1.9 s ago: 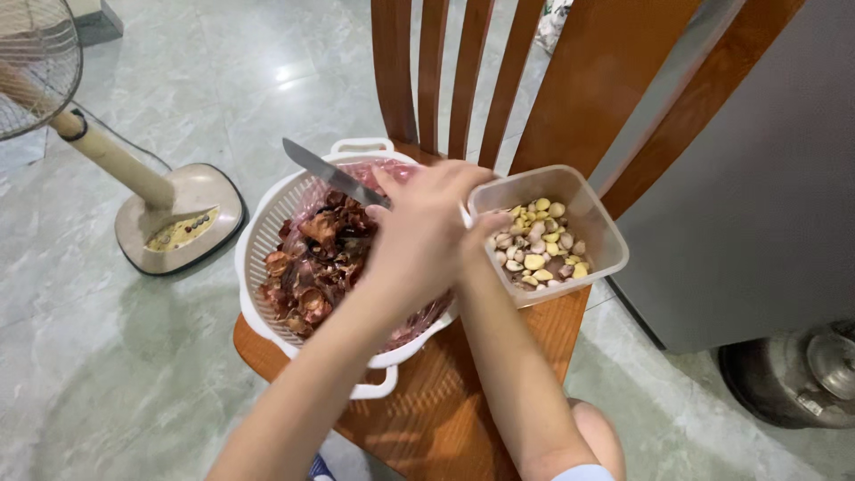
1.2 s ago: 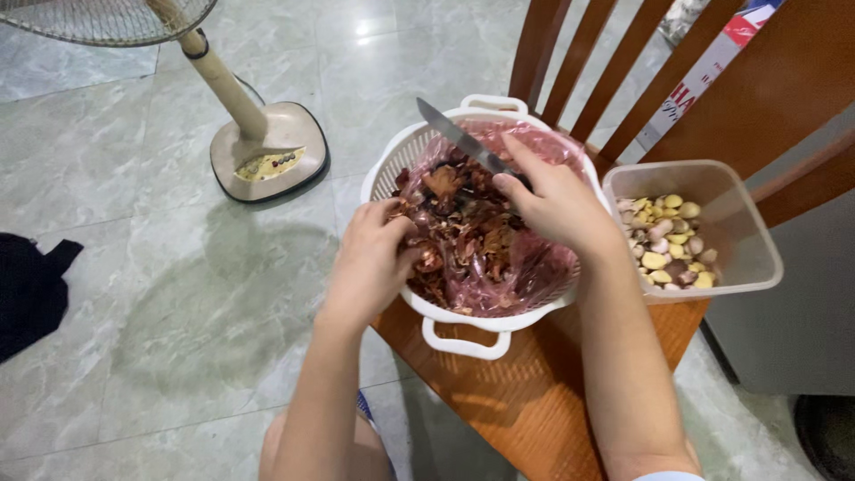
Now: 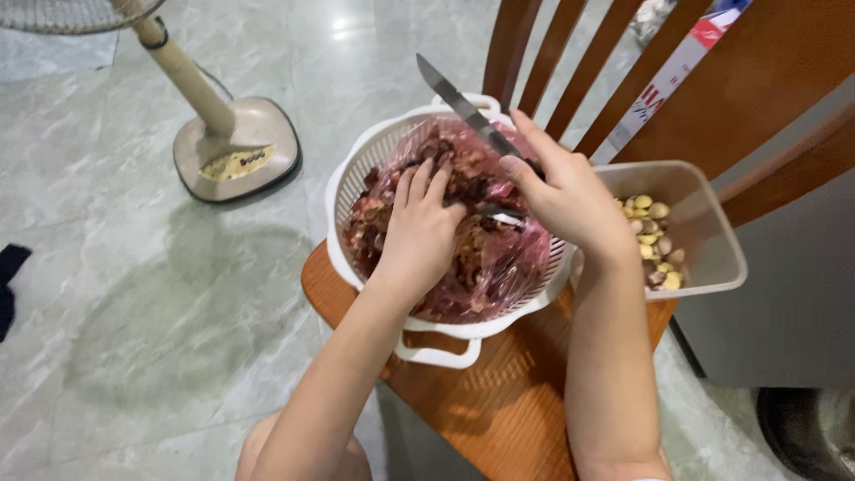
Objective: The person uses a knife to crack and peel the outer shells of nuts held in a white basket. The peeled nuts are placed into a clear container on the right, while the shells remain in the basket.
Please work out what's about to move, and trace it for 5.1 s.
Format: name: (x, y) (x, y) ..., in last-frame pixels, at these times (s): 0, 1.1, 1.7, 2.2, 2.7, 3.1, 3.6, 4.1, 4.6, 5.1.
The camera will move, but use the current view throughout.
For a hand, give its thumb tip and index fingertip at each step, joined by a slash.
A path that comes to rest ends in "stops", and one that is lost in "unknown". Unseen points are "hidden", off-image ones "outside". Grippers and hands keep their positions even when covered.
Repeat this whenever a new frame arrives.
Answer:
black-handled kitchen knife: (489, 131) (484, 135) (483, 140) (477, 142) (472, 144) (482, 141) (477, 128) (433, 176) (427, 176) (423, 177)
small purple shallot-like nut: hidden hidden hidden hidden hidden hidden (439, 199) (424, 187) (410, 177) (409, 180)
left hand: (449, 224)/(459, 215) (419, 213)/(417, 190) (435, 242)/(439, 233) (442, 246)/(439, 245) (455, 254)/(446, 247) (456, 250)/(445, 245) (442, 239)/(441, 230) (410, 193)/(421, 190) (396, 183)/(409, 183) (405, 187)/(401, 175)
right hand: (503, 162)/(513, 107) (499, 165)/(506, 111) (496, 168)/(503, 113) (493, 173)/(498, 118) (492, 175)/(494, 118) (498, 175)/(504, 111) (497, 164)/(506, 108) (457, 194)/(432, 157) (452, 195)/(425, 167) (448, 197)/(423, 167)

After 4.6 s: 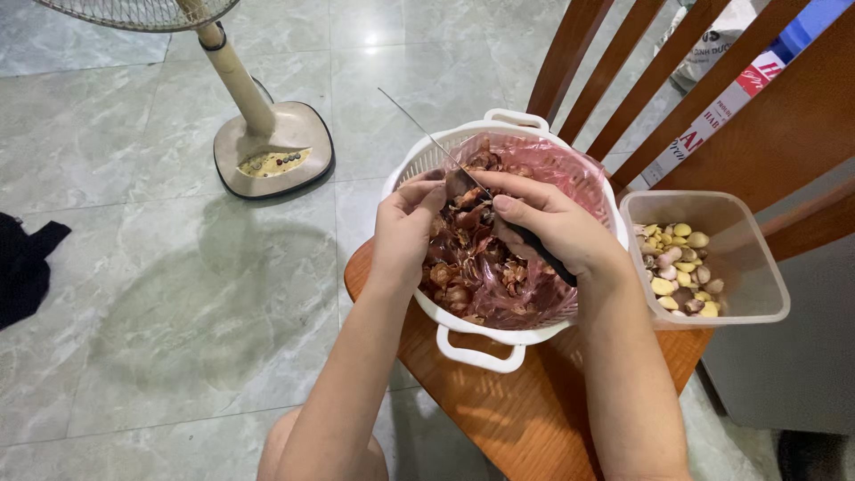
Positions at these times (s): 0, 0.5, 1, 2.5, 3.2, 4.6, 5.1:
right hand: (497, 205)/(472, 176) (493, 206)/(469, 176) (498, 230)/(471, 174) (490, 217)/(470, 179) (499, 199)/(471, 176) (488, 211)/(460, 178) (492, 200)/(470, 168)

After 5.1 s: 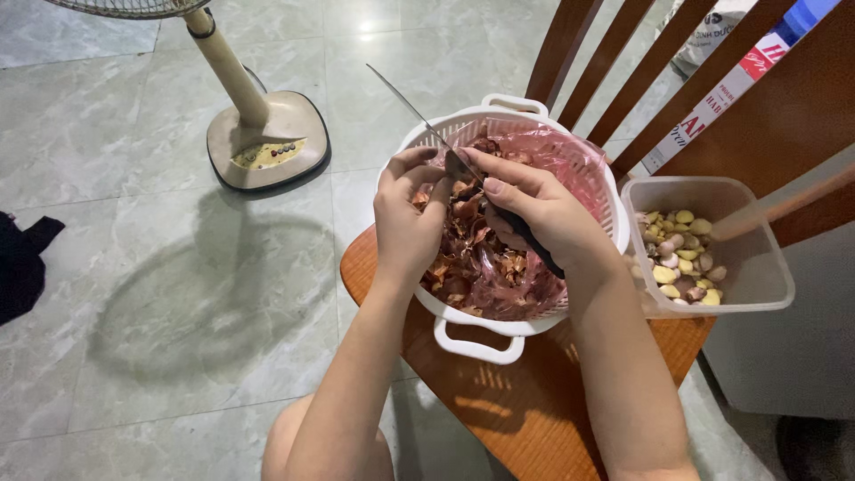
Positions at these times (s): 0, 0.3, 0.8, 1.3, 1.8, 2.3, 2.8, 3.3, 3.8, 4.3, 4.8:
black-handled kitchen knife: (464, 163) (461, 167) (472, 160) (469, 154) (463, 154) (451, 161) (447, 159) (435, 163) (430, 163) (463, 145) (467, 153)
small purple shallot-like nut: (454, 164) (451, 168) (412, 173) (450, 160) (446, 156) (439, 161) (429, 154) (429, 161) (423, 164) (436, 153) (431, 159)
left hand: (447, 181)/(447, 173) (442, 189)/(443, 178) (411, 177)/(410, 170) (446, 173)/(440, 157) (445, 163)/(439, 153) (433, 165)/(430, 154) (424, 160)/(422, 152) (423, 165)/(424, 160) (420, 166)/(417, 157) (426, 161)/(439, 149) (422, 167)/(428, 148)
right hand: (487, 186)/(464, 154) (484, 189)/(461, 158) (498, 181)/(469, 155) (500, 175)/(465, 152) (493, 174)/(457, 148) (484, 183)/(451, 153) (478, 184)/(449, 154) (457, 193)/(446, 150) (455, 196)/(446, 155) (495, 166)/(455, 154) (502, 167)/(466, 174)

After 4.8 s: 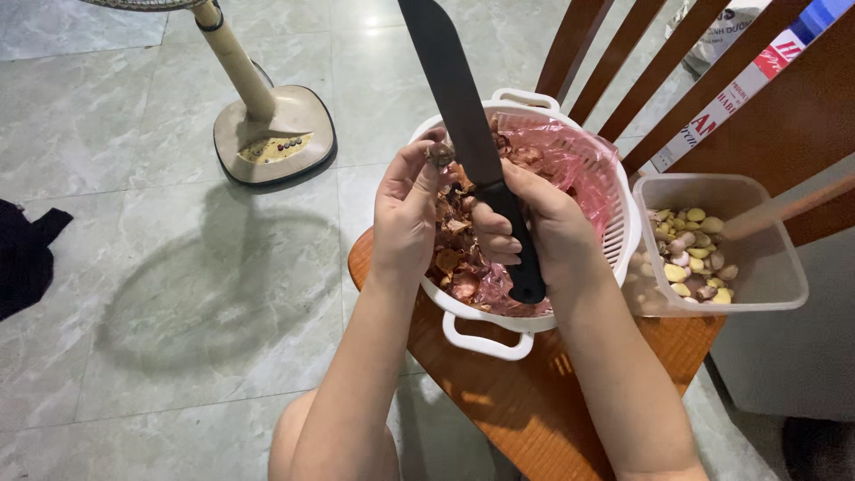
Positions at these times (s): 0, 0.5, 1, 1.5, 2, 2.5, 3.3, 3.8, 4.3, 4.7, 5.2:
black-handled kitchen knife: (477, 150) (440, 147) (452, 151) (467, 145) (476, 142) (462, 145) (449, 157) (474, 144) (487, 136) (488, 151) (455, 143)
small purple shallot-like nut: (440, 156) (431, 147) (431, 153) (444, 157) (449, 160) (449, 161) (448, 171) (446, 164) (449, 172) (438, 163) (433, 157)
left hand: (431, 164)/(437, 144) (415, 151)/(435, 143) (427, 157)/(440, 136) (439, 163)/(453, 148) (442, 172)/(454, 154) (453, 169)/(433, 149) (446, 187)/(444, 156) (444, 179)/(438, 159) (452, 180)/(448, 162) (434, 168)/(441, 158) (424, 159)/(442, 155)
right hand: (512, 164)/(475, 171) (475, 185)/(451, 152) (484, 177)/(449, 153) (492, 167)/(463, 139) (496, 162)/(472, 135) (485, 172)/(464, 143) (477, 181)/(449, 154) (492, 165)/(470, 141) (502, 158)/(487, 132) (504, 166)/(484, 147) (482, 184)/(471, 135)

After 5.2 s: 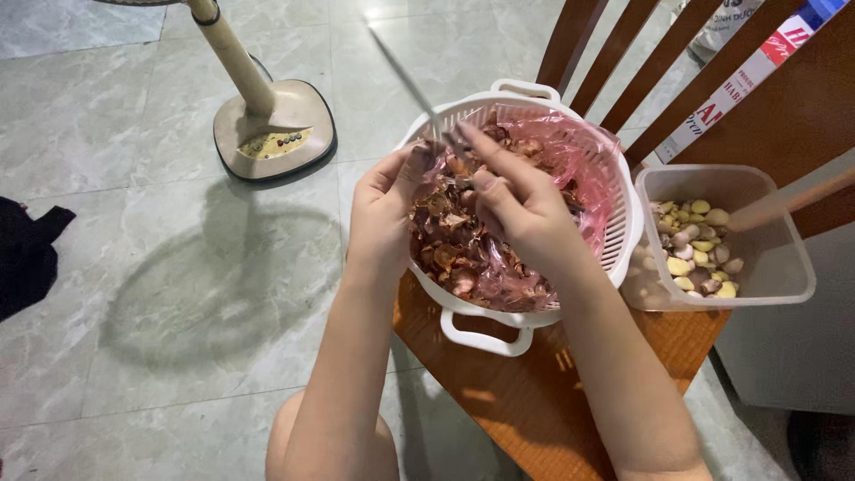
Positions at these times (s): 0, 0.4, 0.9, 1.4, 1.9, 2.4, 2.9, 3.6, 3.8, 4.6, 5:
black-handled kitchen knife: (448, 138) (427, 162) (436, 149) (483, 145) (440, 164) (427, 181) (414, 188) (416, 176) (416, 176) (457, 119) (476, 123)
left hand: (417, 154)/(436, 150) (421, 160)/(436, 150) (422, 152)/(441, 145) (411, 150)/(427, 147) (418, 153)/(441, 151) (417, 163)/(447, 148) (416, 184)/(449, 156) (419, 183)/(443, 148) (424, 173)/(448, 150) (424, 159)/(426, 144) (413, 150)/(445, 156)
right hand: (476, 179)/(465, 129) (451, 197)/(447, 132) (465, 186)/(446, 143) (500, 160)/(477, 133) (475, 200)/(455, 136) (475, 221)/(449, 154) (459, 220)/(441, 165) (458, 210)/(445, 160) (456, 210)/(443, 158) (477, 173)/(467, 128) (498, 164)/(492, 124)

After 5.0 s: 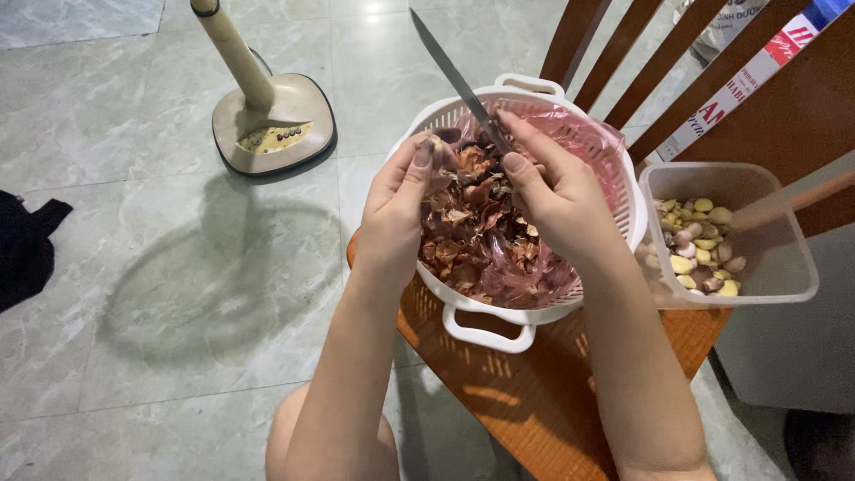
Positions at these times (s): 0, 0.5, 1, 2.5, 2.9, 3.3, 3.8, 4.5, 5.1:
black-handled kitchen knife: (486, 122) (505, 111) (489, 133) (449, 173) (451, 164) (447, 150) (451, 142) (486, 146) (447, 181)
small purple shallot-like nut: (434, 151) (474, 173) (473, 167) (454, 164) (453, 166) (452, 160) (448, 159) (449, 152) (451, 163)
left hand: (423, 148)/(455, 154) (477, 172)/(468, 154) (470, 180)/(457, 159) (460, 187)/(446, 152) (458, 181)/(443, 148) (453, 175)/(442, 150) (452, 167)/(441, 155) (440, 165)/(438, 145) (445, 190)/(459, 170)
right hand: (508, 163)/(501, 123) (528, 152)/(516, 121) (529, 178)/(495, 133) (496, 217)/(473, 143) (495, 209)/(473, 151) (494, 196)/(474, 151) (497, 188)/(467, 151) (517, 170)/(467, 159) (488, 224)/(475, 151)

